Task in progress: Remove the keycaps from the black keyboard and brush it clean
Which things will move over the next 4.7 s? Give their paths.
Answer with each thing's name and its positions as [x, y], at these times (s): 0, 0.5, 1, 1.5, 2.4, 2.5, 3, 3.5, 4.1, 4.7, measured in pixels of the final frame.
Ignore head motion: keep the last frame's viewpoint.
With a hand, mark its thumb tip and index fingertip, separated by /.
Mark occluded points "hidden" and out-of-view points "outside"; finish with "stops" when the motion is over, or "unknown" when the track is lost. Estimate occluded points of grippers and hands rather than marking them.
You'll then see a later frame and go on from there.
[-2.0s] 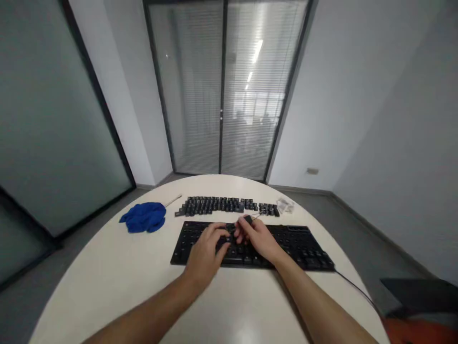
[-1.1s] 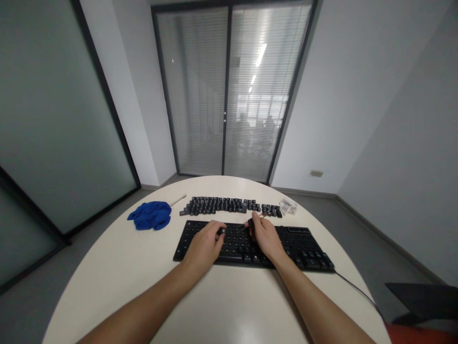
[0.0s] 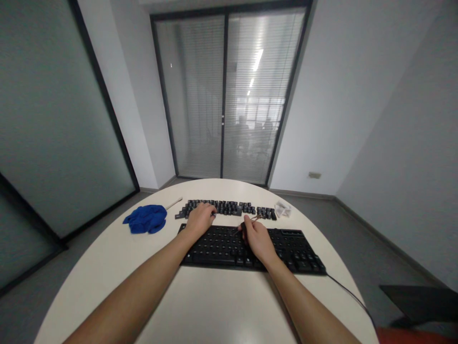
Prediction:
wire keycap puller: [245, 225] [244, 225] [244, 225] [243, 225] [233, 234] [232, 234] [229, 239] [231, 238] stops
left hand: [213, 216]/[216, 214] [211, 216]/[214, 215] [212, 215]/[215, 214] [215, 219]/[216, 216] [225, 261]/[223, 234] [225, 261]/[223, 234] [225, 262]/[223, 236] [225, 261]/[223, 234] [225, 260]/[224, 235] [224, 254]/[227, 244]
right hand: [245, 215]/[238, 230] [245, 215]/[238, 231] [245, 215]/[238, 232] [244, 215]/[237, 228] [227, 227]/[229, 235] [226, 228]/[228, 236] [220, 237]/[225, 245] [231, 225]/[229, 235] [231, 222]/[229, 233] [227, 227]/[225, 239]

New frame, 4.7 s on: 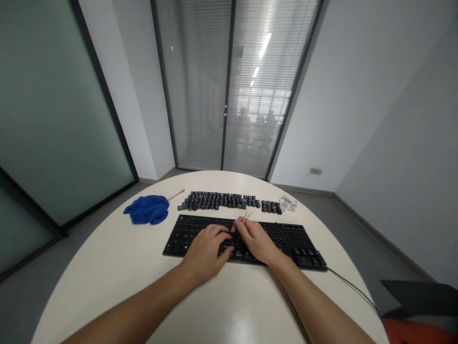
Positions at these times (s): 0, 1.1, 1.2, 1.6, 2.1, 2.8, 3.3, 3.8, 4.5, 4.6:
black keycap: [232, 245] [232, 245] [232, 244] [232, 245] [232, 241] [225, 231] stops
left hand: [231, 247]/[234, 238] [231, 247]/[233, 243] [231, 247]/[234, 240] [232, 248]/[238, 242] [230, 243]/[234, 241] [227, 232]/[226, 231] [228, 238]/[228, 227] [228, 238]/[233, 234] [227, 233]/[228, 231] [227, 235]/[229, 232]
right hand: [235, 221]/[232, 232] [237, 215]/[234, 228] [237, 216]/[235, 228] [237, 216]/[234, 229] [241, 213]/[234, 223] [236, 220]/[229, 223] [236, 218]/[231, 225] [237, 216]/[233, 224] [234, 220]/[231, 226] [234, 219]/[232, 226]

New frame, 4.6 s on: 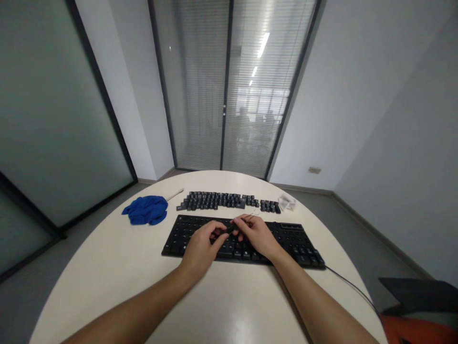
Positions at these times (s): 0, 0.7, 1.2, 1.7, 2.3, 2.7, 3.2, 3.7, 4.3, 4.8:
wire keycap puller: [237, 226] [240, 223] [241, 222] [246, 220] [247, 220] [246, 220] [246, 220] [246, 221] [246, 226] [247, 225]
black keycap: [225, 230] [219, 233] [219, 233] [215, 229] [220, 211] [221, 206] [221, 205] [221, 205] [217, 208] [217, 208]
left hand: [226, 234]/[227, 231] [218, 238]/[224, 230] [218, 237]/[223, 232] [214, 230]/[220, 225] [220, 214]/[222, 209] [222, 208]/[225, 205] [220, 208]/[224, 205] [221, 208]/[224, 206] [231, 237]/[235, 225] [233, 256]/[230, 228]
right hand: [233, 219]/[231, 225] [236, 215]/[235, 221] [237, 214]/[235, 221] [249, 205]/[240, 217] [250, 206]/[239, 218] [249, 206]/[239, 219] [248, 207]/[238, 219] [247, 207]/[238, 220] [246, 210]/[242, 226] [245, 212]/[248, 224]

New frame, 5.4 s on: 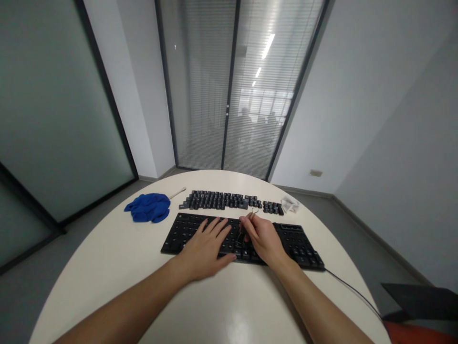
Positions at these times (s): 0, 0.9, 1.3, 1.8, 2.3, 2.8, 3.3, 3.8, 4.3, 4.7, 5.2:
left hand: [235, 256]/[234, 227] [236, 253]/[236, 228] [234, 246]/[236, 233] [236, 246]/[240, 239] [237, 245]/[239, 244] [233, 242]/[236, 242] [231, 241]/[234, 242] [233, 245]/[238, 240] [237, 246]/[242, 244] [237, 246]/[242, 239] [233, 240]/[238, 235]
right hand: [240, 218]/[243, 230] [245, 216]/[243, 227] [246, 215]/[243, 227] [248, 211]/[243, 223] [245, 215]/[241, 226] [241, 217]/[240, 227] [239, 220]/[238, 227] [240, 219]/[239, 226] [240, 219]/[240, 227] [242, 217]/[241, 225] [248, 211]/[244, 222]

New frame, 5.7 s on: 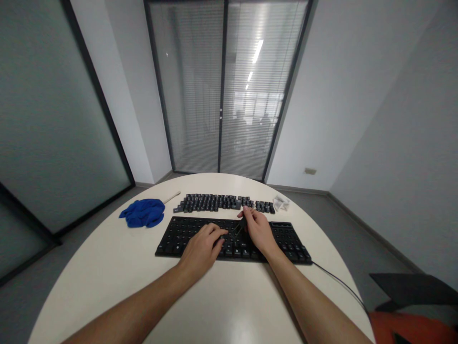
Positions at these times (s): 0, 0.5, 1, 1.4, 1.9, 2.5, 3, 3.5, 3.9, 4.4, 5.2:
black keycap: [223, 236] [221, 237] [220, 236] [220, 236] [219, 236] [218, 235] [218, 233] [220, 231] [217, 225] [222, 206] [220, 207]
left hand: [221, 240]/[228, 233] [219, 239]/[226, 233] [219, 238]/[223, 234] [219, 238]/[223, 235] [220, 239]/[223, 235] [218, 238]/[222, 235] [218, 235]/[222, 231] [220, 234]/[223, 232] [218, 227]/[221, 223] [223, 208]/[226, 206] [220, 210]/[222, 208]

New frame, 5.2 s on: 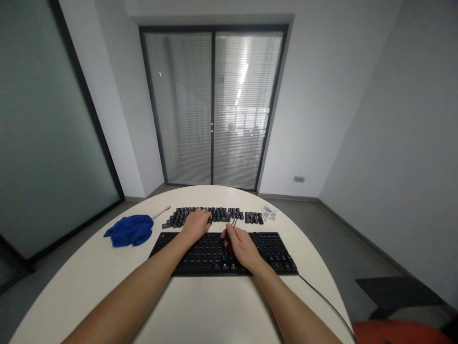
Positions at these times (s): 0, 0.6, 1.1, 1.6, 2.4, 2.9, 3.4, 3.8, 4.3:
wire keycap puller: [230, 233] [231, 235] [228, 235] [231, 238] [230, 239] [228, 241] [225, 245] [230, 239] [229, 238]
left hand: [209, 223]/[212, 221] [220, 262]/[223, 250] [221, 271]/[221, 247] [223, 270]/[221, 245] [223, 270]/[221, 245] [223, 270]/[221, 244] [223, 270]/[222, 243] [223, 270]/[221, 245] [223, 265]/[225, 253]
right hand: [228, 224]/[220, 236] [227, 223]/[224, 228] [221, 226]/[224, 233] [230, 227]/[230, 235] [226, 229]/[228, 239] [224, 232]/[226, 241] [220, 238]/[222, 245] [225, 230]/[228, 238] [225, 229]/[227, 239]

